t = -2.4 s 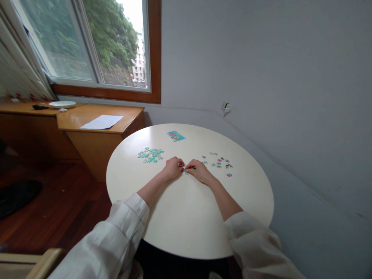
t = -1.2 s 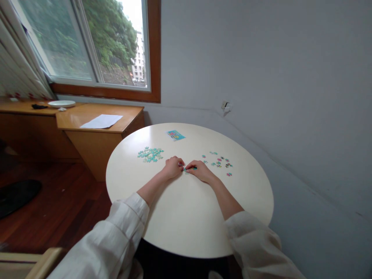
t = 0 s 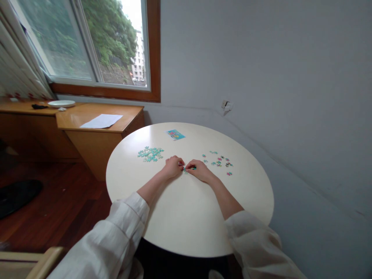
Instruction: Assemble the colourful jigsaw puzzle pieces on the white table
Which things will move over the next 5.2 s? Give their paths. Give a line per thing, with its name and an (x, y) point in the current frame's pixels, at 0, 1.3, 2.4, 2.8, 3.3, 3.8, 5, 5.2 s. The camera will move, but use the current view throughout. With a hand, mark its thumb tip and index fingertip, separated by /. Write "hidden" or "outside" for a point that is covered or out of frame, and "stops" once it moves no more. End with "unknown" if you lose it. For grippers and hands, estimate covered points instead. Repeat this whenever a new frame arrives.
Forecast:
teal patterned puzzle piece: (205, 162) (205, 162) (205, 162) (205, 160) (203, 159) (193, 160) (189, 165) (189, 165)
right hand: (186, 170)/(185, 171) (213, 157)/(210, 156) (205, 161)/(207, 162) (206, 161)/(206, 160) (205, 160)/(203, 158) (196, 160)/(193, 159) (190, 165)/(187, 165) (190, 165)/(187, 165)

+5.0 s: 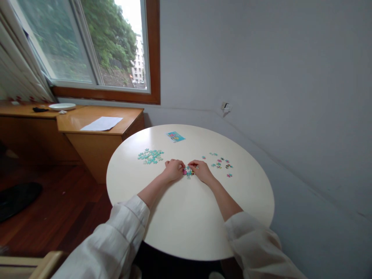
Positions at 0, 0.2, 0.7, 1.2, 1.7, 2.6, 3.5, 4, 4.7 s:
right hand: (190, 166)/(188, 167) (190, 167)/(188, 167) (191, 166)/(188, 167) (191, 167)/(189, 167) (192, 167)/(189, 168) (191, 168)/(190, 169) (193, 166)/(190, 167) (194, 168)/(193, 165) (192, 176)/(192, 167)

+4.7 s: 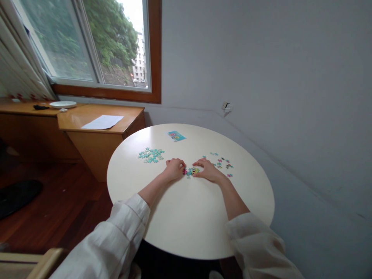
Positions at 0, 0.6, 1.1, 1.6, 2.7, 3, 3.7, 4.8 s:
right hand: (193, 176)/(193, 167) (192, 176)/(192, 168) (192, 175)/(191, 168) (191, 175)/(191, 168) (192, 175)/(191, 169) (193, 171)/(193, 166) (216, 163)/(216, 162) (213, 164)/(215, 164)

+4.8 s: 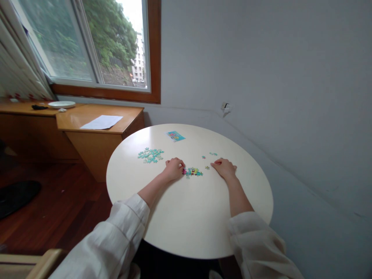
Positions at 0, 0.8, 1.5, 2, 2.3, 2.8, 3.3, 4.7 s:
turquoise puzzle piece: (212, 164) (210, 165) (207, 161) (204, 161) (202, 161) (197, 164) (196, 177) (196, 181)
right hand: (212, 164)/(214, 164) (211, 165)/(214, 164) (208, 160)/(207, 161) (203, 161)/(205, 161) (203, 161)/(201, 161) (198, 165)/(196, 165) (194, 174)/(194, 172) (195, 166)/(199, 168)

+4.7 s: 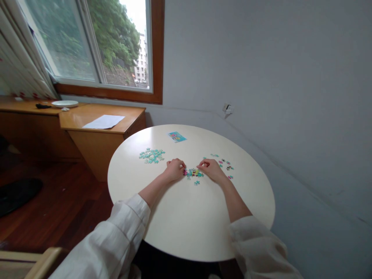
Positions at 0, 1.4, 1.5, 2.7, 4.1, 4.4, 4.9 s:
pink puzzle piece: (221, 161) hidden hidden (220, 162) (211, 165) stops
right hand: (196, 167)/(200, 169) (216, 164)/(211, 162) (215, 165)/(210, 163) (219, 167)/(217, 163) (211, 164)/(212, 165) stops

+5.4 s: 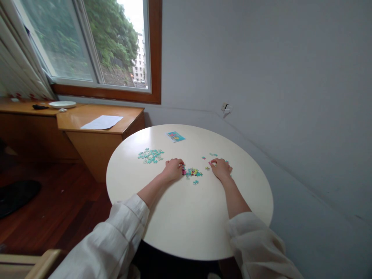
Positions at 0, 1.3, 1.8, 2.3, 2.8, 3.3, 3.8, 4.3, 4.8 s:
pink puzzle piece: (210, 163) (193, 159) (188, 163) (183, 162) (182, 166) (182, 165) (180, 165) (181, 162) (182, 166)
left hand: (180, 166)/(184, 166) (183, 162)/(186, 161) (186, 164)/(187, 163) (182, 160)/(181, 161) (180, 165)/(180, 166) (180, 165)/(183, 165) (179, 163)/(183, 163) (184, 160)/(181, 160) (180, 164)/(182, 164)
right hand: (211, 163)/(211, 163) (193, 159)/(193, 158) (189, 162)/(190, 162) (193, 160)/(192, 161) (193, 162)/(191, 162) (192, 164)/(189, 164) stops

